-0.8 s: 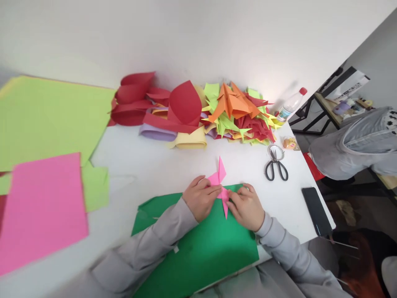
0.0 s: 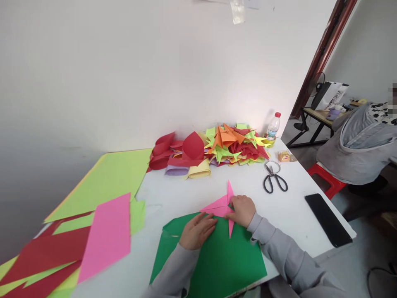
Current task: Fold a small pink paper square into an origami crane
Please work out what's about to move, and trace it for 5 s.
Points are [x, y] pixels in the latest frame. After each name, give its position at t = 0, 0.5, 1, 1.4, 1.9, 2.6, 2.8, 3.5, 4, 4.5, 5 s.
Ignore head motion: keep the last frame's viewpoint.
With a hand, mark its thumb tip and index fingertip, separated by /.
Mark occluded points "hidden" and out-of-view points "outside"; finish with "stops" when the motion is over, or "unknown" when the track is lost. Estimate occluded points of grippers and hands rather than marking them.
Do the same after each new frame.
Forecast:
pink origami paper: [223, 207] [223, 198] [222, 196] [223, 197] [223, 198] [225, 198] [225, 198] [224, 198] [219, 197] [218, 198] [222, 197]
left hand: [213, 218]/[207, 213] [227, 202]/[221, 201] [226, 199]/[223, 200] [227, 201]/[224, 201] [225, 201]/[224, 202] [228, 202]/[227, 202] [229, 202]/[227, 201] [230, 203]/[227, 202] [226, 201]/[222, 205] [225, 201]/[222, 204] [226, 201]/[225, 202]
right hand: [224, 217]/[230, 207] [216, 210]/[230, 210] [227, 201]/[232, 209] [227, 202]/[233, 212] [228, 201]/[232, 211] [229, 200]/[231, 209] [229, 200]/[232, 209] [228, 200]/[236, 211] [225, 207]/[234, 215] [223, 209]/[236, 215] [225, 204]/[236, 214]

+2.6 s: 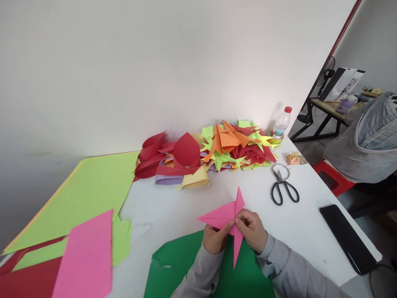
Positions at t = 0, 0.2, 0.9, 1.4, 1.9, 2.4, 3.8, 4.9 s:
pink origami paper: [228, 215] [228, 215] [227, 216] [221, 215] [220, 215] [224, 214] [226, 215] [227, 218]
right hand: [233, 219]/[236, 228] [233, 218]/[236, 228] [233, 220]/[242, 232] [228, 228]/[240, 237] [226, 231]/[242, 238] [229, 227]/[243, 236] [230, 224]/[242, 235] [237, 214]/[241, 230]

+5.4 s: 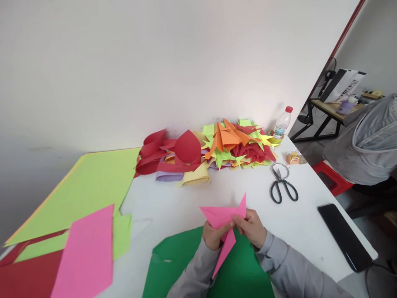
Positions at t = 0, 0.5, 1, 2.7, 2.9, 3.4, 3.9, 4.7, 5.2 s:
left hand: [233, 222]/[229, 221] [235, 222]/[231, 220] [231, 219]/[227, 226] [213, 206]/[216, 205] [209, 204]/[212, 204] [204, 202]/[215, 206] [205, 202]/[214, 206] [210, 206]/[225, 209] [235, 221]/[231, 222]
right hand: [234, 215]/[236, 229] [234, 216]/[234, 229] [239, 208]/[244, 228] [242, 206]/[251, 226] [242, 206]/[252, 225] [241, 206]/[251, 225] [241, 207]/[249, 227] [239, 206]/[245, 227] [234, 213]/[240, 226]

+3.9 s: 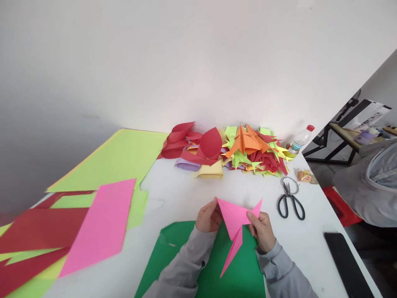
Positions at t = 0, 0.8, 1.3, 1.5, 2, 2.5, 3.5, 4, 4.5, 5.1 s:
pink origami paper: [235, 218] [234, 215] [230, 216] [231, 216] [232, 218] [230, 215] [235, 210] [232, 209] [232, 212] [233, 213]
left hand: [217, 198]/[223, 204] [222, 203]/[232, 210] [241, 224]/[236, 225] [242, 224]/[237, 225] [245, 226]/[238, 230] [242, 221]/[235, 229] [236, 216]/[234, 215] [236, 220]/[231, 216] [237, 221]/[233, 223] [238, 220]/[234, 218]
right hand: [250, 211]/[253, 234] [248, 210]/[249, 233] [243, 216]/[245, 230] [243, 217]/[246, 227] [247, 212]/[246, 229] [244, 216]/[243, 231] [244, 214]/[243, 224] [236, 222]/[242, 234] [237, 225]/[242, 245] [237, 224]/[245, 241]

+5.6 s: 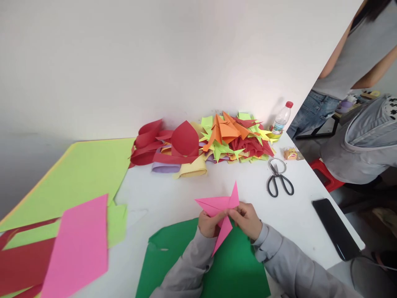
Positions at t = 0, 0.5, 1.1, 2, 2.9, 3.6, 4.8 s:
pink origami paper: [222, 205] [222, 208] [219, 208] [219, 208] [221, 215] [219, 212] [219, 219]
left hand: [229, 210]/[225, 209] [230, 212]/[226, 213] [224, 207]/[224, 215] [222, 206]/[223, 204] [225, 222]/[226, 219] [219, 224]/[221, 226] [217, 234]/[223, 231]
right hand: [228, 212]/[234, 222] [235, 203]/[235, 220] [241, 200]/[238, 208] [236, 210]/[235, 206] [230, 226]/[226, 225] [230, 216]/[226, 217] [225, 232]/[227, 232]

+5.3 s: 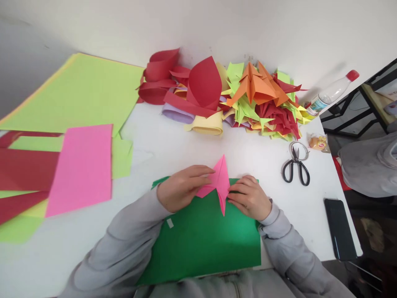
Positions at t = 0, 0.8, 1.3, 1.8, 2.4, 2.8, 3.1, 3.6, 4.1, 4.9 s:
pink origami paper: [220, 181] [223, 175] [223, 183] [222, 179] [224, 172] stops
left hand: [202, 186]/[213, 188] [217, 187]/[223, 189] [217, 188]/[222, 190] [215, 186]/[223, 183] [218, 182]/[222, 177] [217, 187]/[219, 183] [219, 186]/[221, 181] [219, 187]/[222, 182] stops
right hand: [228, 200]/[226, 199] [227, 199]/[225, 194] [225, 201]/[226, 197] [226, 197]/[223, 193] [227, 193]/[227, 186] [225, 196]/[225, 189] [228, 192]/[228, 184] [230, 194]/[228, 188] [230, 197]/[226, 194] [233, 194]/[231, 190]

